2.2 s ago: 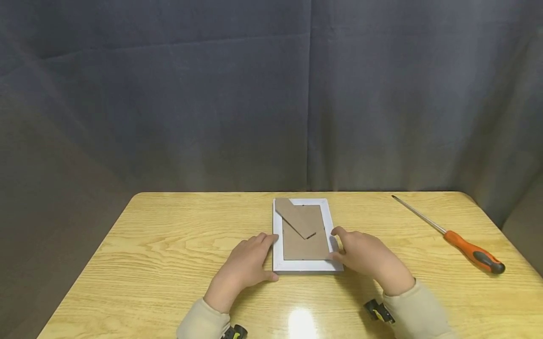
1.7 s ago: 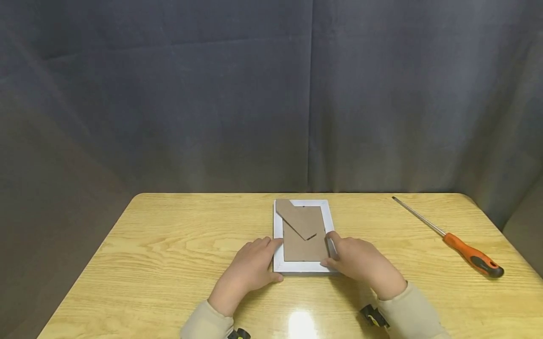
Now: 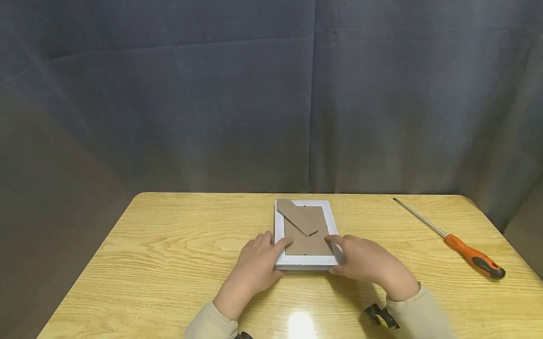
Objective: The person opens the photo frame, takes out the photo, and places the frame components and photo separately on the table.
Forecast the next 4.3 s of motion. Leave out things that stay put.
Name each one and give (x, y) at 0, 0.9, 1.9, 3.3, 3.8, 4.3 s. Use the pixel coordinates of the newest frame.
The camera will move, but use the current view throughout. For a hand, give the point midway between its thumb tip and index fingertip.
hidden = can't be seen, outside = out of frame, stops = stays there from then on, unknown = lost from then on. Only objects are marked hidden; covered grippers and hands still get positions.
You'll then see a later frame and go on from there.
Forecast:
silver picture frame: (307, 234) (309, 231) (306, 236) (306, 223) (307, 222) (310, 229)
left hand: (288, 252) (289, 238) (275, 232) (275, 217) (279, 212) (280, 212)
right hand: (327, 251) (332, 232) (326, 233) (328, 218) (336, 204) (334, 209)

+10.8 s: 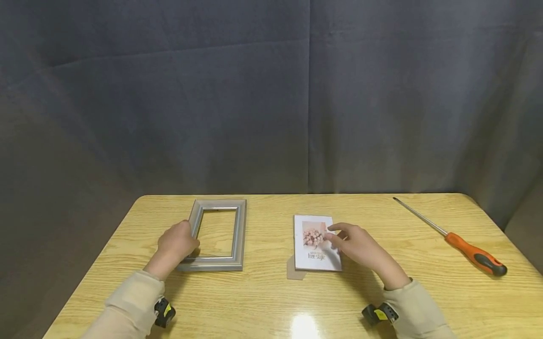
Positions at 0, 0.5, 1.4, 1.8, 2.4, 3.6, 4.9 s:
clear cover sheet: hidden hidden hidden (317, 242) (318, 242) (345, 240) (352, 235)
left hand: (198, 238) (196, 238) (223, 218) (253, 223) (286, 230) (295, 247) (274, 234)
right hand: (324, 229) (327, 229) (330, 232) (329, 242) (329, 244) (355, 238) (322, 248)

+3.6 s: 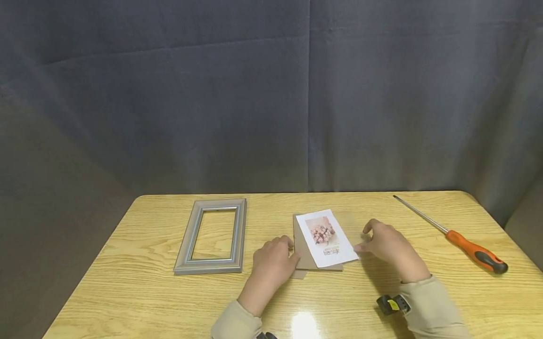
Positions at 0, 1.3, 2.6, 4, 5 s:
flower photo: (327, 238) (322, 237) (303, 246) (331, 216) (332, 231)
left hand: (295, 246) (274, 233) (279, 237) (279, 236) unknown
right hand: (356, 237) (323, 247) (311, 263) (350, 205) (333, 243)

